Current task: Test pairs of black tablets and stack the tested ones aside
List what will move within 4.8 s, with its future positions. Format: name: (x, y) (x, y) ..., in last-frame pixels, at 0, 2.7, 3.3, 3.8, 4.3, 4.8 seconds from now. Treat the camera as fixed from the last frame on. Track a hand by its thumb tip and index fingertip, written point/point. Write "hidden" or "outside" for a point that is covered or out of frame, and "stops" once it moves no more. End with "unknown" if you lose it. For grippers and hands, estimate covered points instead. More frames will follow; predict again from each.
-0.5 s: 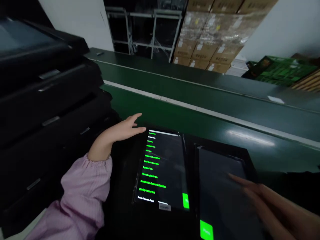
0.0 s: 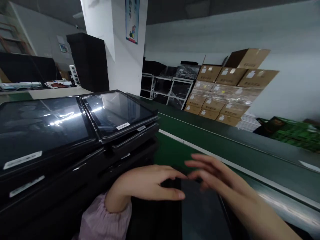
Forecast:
black foam tray with two tablets: (86, 121) (103, 179) outside outside outside (232, 239)
right hand: (197, 169)/(189, 160) (242, 217)/(209, 176) unknown

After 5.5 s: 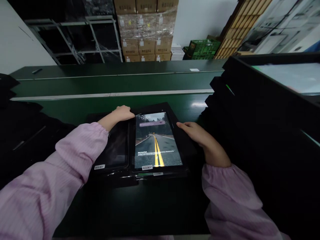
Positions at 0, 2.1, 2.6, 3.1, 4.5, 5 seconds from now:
black foam tray with two tablets: (131, 141) hidden (137, 152) (130, 155) stops

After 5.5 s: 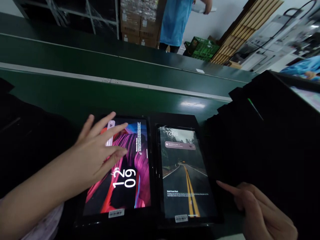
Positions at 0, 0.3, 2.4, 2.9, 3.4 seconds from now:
left hand: (125, 150)/(132, 152) (140, 162)/(150, 158) (110, 174)/(110, 130) (99, 192)/(112, 149) (112, 179)/(122, 148)
right hand: (239, 191)/(220, 184) (231, 205)/(211, 195) (202, 221)/(181, 215) unknown

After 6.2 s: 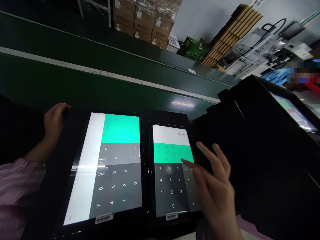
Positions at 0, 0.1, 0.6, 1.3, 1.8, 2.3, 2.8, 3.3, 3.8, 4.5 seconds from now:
left hand: (65, 106)/(70, 109) (66, 106)/(70, 109) (66, 108)/(70, 109) (78, 102)/(73, 112) (77, 106)/(68, 118) stops
right hand: (191, 170)/(179, 162) (199, 166)/(187, 158) (197, 163)/(187, 156) (153, 162)/(143, 157) (125, 126)/(120, 125) (125, 127)/(120, 128) (127, 146)/(116, 149) (114, 203)/(102, 218) (109, 207)/(96, 206) (127, 134)/(121, 133)

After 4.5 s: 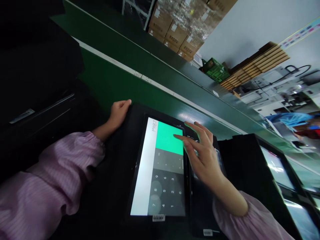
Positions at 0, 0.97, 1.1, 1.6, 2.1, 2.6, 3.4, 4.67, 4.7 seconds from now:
right hand: (185, 141)/(174, 138) (188, 135)/(176, 133) (187, 135)/(176, 134) (181, 137)/(170, 133) (186, 137)/(174, 133) (179, 139)/(168, 137) (171, 158)/(159, 157) (185, 135)/(174, 134) (184, 135)/(173, 134)

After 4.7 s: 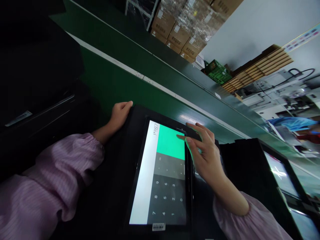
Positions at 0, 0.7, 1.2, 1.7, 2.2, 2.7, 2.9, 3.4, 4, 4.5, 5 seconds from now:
left hand: (132, 102)/(124, 112) (131, 101)/(125, 110) (121, 97)/(125, 107) (121, 100)/(125, 110) (123, 100)/(126, 111) stops
right hand: (187, 139)/(175, 138) (218, 139)/(201, 136) (223, 165)/(211, 161) (226, 163)/(212, 158) (178, 166)/(163, 164) (175, 168)/(161, 164) (189, 147)/(174, 145) (186, 139)/(174, 135) (189, 140)/(176, 139) (189, 207)/(170, 207) (191, 184)/(173, 179)

